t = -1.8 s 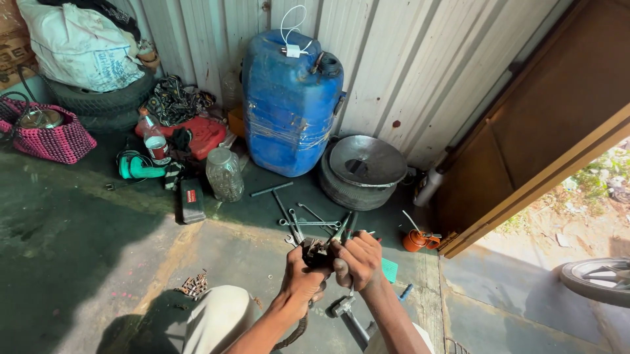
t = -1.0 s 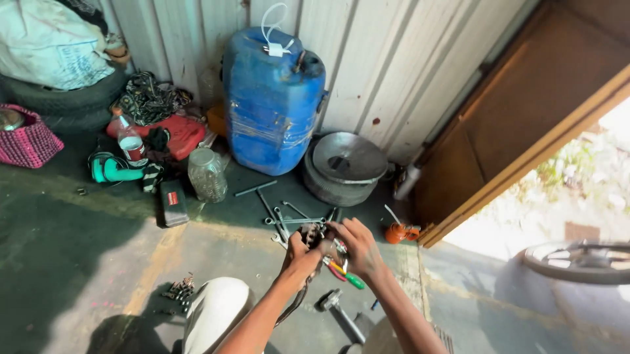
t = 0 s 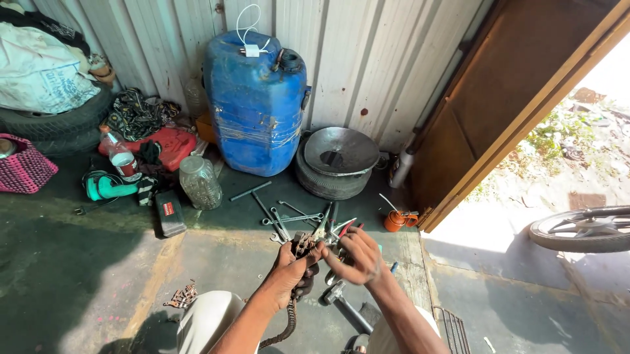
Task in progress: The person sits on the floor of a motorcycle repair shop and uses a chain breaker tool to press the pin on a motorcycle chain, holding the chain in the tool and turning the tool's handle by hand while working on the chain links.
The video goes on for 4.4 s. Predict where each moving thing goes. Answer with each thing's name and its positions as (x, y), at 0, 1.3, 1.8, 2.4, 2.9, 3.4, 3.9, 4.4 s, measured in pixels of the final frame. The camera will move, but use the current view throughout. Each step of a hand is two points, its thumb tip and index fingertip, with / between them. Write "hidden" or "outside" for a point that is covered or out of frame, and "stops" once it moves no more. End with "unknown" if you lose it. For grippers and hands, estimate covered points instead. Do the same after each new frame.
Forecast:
rusty motorcycle chain: (305, 246) (300, 250) (300, 252) (292, 244) (297, 242) (300, 245) stops
left hand: (323, 248)/(314, 256) (319, 251)/(308, 264) (318, 250)/(307, 264) (311, 242)/(302, 250) (316, 242)/(302, 253) (326, 250)/(314, 252) (333, 258)/(317, 253) (333, 256)/(317, 253)
right hand: (325, 248)/(325, 246) (327, 264)/(329, 263) (320, 290)/(326, 238) (311, 275)/(321, 231) (319, 267)/(338, 245) (321, 269)/(343, 248) (328, 252)/(343, 251) (329, 252)/(346, 253)

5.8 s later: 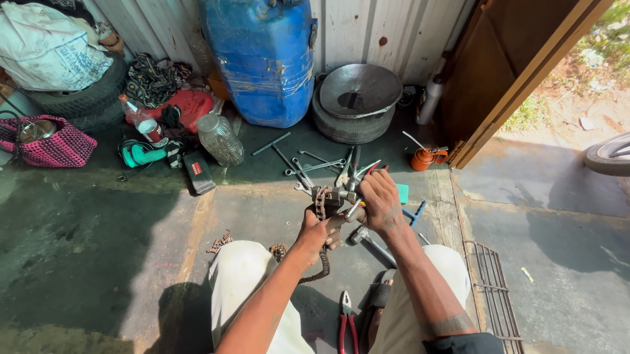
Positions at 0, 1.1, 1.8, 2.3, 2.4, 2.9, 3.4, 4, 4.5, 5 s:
metal chain breaker tool with T-handle: (335, 197) (338, 198) (337, 194) (337, 196) (336, 195) (349, 204) (344, 200) (344, 196) stops
rusty motorcycle chain: (320, 204) (323, 200) (322, 196) (323, 198) (322, 198) (335, 210) (329, 205) (329, 199) stops
left hand: (347, 217)/(337, 222) (355, 206)/(337, 198) (348, 199)/(333, 199) (352, 206)/(333, 202) (348, 206)/(334, 201) (357, 218)/(354, 218) (363, 215)/(342, 198) (362, 205)/(346, 194) (365, 203)/(342, 191) (364, 202)/(333, 169)
right hand: (345, 206)/(366, 198) (348, 221)/(373, 201) (346, 194)/(366, 196) (342, 198)/(362, 195) (340, 198)/(364, 195) (361, 217)/(364, 191) (353, 206)/(357, 194) (364, 209)/(358, 186) (361, 206)/(357, 184) (363, 206)/(361, 176)

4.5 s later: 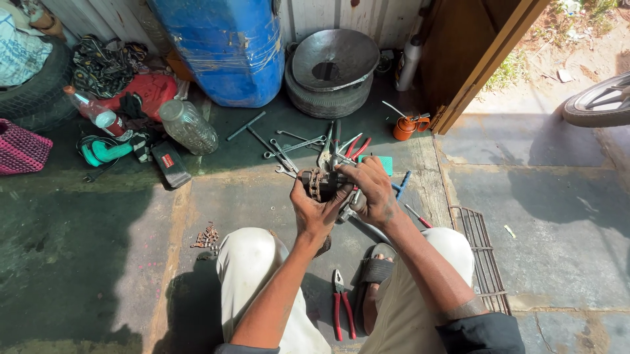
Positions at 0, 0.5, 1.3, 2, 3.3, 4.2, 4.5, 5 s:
metal chain breaker tool with T-handle: (331, 181) (331, 178) (328, 178) (330, 178) (329, 182) (329, 181) (337, 176) (348, 199)
rusty motorcycle chain: (315, 185) (314, 185) (312, 182) (314, 183) (311, 184) (312, 183) (319, 178) (330, 207)
left hand: (352, 188)/(327, 177) (351, 188)/(314, 155) (348, 185)/(312, 158) (353, 191)/(325, 179) (344, 190)/(323, 180) (346, 188)/(322, 171) (346, 185)/(324, 171) (362, 224)/(359, 215)
right hand: (348, 192)/(342, 169) (350, 192)/(346, 160) (344, 194)/(346, 165) (349, 186)/(345, 173) (339, 192)/(352, 182) (338, 190)/(355, 179) (351, 182)/(361, 182) (375, 201)/(373, 191)

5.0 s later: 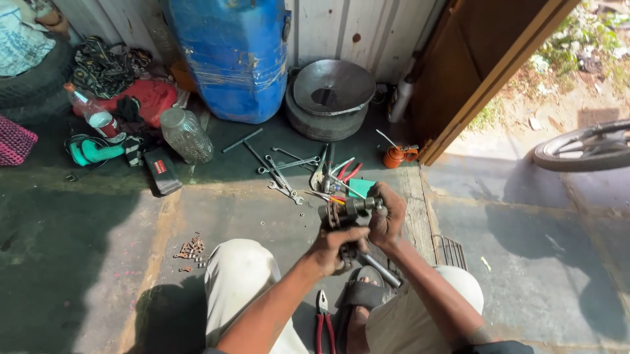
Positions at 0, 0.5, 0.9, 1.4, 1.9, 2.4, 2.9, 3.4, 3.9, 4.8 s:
metal chain breaker tool with T-handle: (352, 208) (338, 200) (332, 192) (328, 188) (335, 188) (347, 201) (361, 202) (364, 201) (325, 207) (319, 212)
rusty motorcycle chain: (334, 214) (319, 203) (313, 193) (311, 189) (319, 188) (330, 197) (349, 193) (350, 193) (311, 202) (300, 209)
left hand: (363, 233)/(360, 225) (352, 210)/(333, 197) (342, 193)/(324, 186) (341, 192)/(318, 180) (337, 193)/(320, 181) (358, 203)/(328, 177) (362, 207)/(345, 173) (363, 211)/(346, 178) (324, 221)/(304, 189) (321, 226)/(308, 203)
right hand: (382, 211)/(377, 204) (360, 199)/(363, 197) (355, 198)/(359, 193) (346, 197)/(352, 191) (359, 179)/(356, 190) (376, 208)/(362, 213) (384, 208)/(369, 214) (362, 242)/(392, 191) (351, 237)/(336, 217) (332, 262)/(327, 219)

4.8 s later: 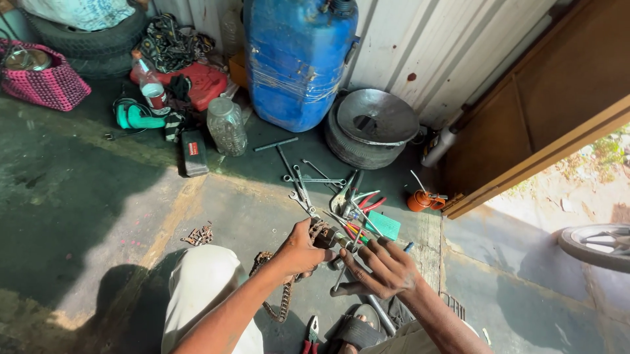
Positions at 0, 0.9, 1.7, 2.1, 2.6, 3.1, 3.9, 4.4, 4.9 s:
metal chain breaker tool with T-handle: (336, 240) (340, 236) (341, 238) (342, 237) (342, 242) (342, 246) (347, 248) (352, 252) (359, 262)
rusty motorcycle chain: (317, 231) (324, 228) (321, 229) (322, 227) (326, 232) (326, 237) (332, 239) (336, 245) (344, 252)
left hand: (334, 254)/(325, 228) (342, 251)/(335, 227) (334, 250)/(327, 222) (335, 250)/(330, 229) (340, 257)/(335, 239) (341, 257)/(335, 235) (343, 263)/(341, 238) (345, 269)/(343, 235) (361, 278)/(356, 255)
right hand: (336, 294)/(344, 250) (352, 266)/(339, 255) (353, 274)/(338, 265) (357, 278)/(341, 266) (349, 276)/(351, 267) (352, 280)/(341, 272) (360, 273)/(351, 252) (368, 263)/(351, 249) (379, 262)/(374, 257)

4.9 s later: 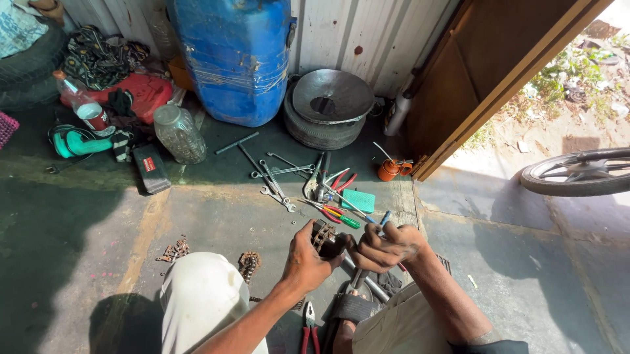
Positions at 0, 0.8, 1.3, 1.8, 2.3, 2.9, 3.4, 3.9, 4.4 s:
metal chain breaker tool with T-handle: (338, 242) (340, 232) (331, 230) (331, 235) (320, 228) (316, 215) (334, 216) (325, 211) (326, 210)
rusty motorcycle chain: (322, 236) (324, 227) (316, 227) (324, 228) (316, 219) (306, 215) (321, 216) (308, 215) (308, 215)
left hand: (343, 257)/(334, 236) (345, 243)/(332, 219) (338, 241)/(324, 217) (350, 246)/(342, 241) (339, 239)/(325, 220) (329, 222)/(312, 208) (346, 226)/(333, 207) (340, 221)/(323, 204) (341, 223)/(325, 210)
right hand: (357, 236)/(351, 234) (366, 227)/(369, 236) (354, 232)/(344, 229) (331, 252)/(331, 225) (331, 231)/(324, 212) (338, 189)/(337, 198) (343, 242)/(350, 203) (343, 250)/(344, 199) (342, 249)/(350, 205)

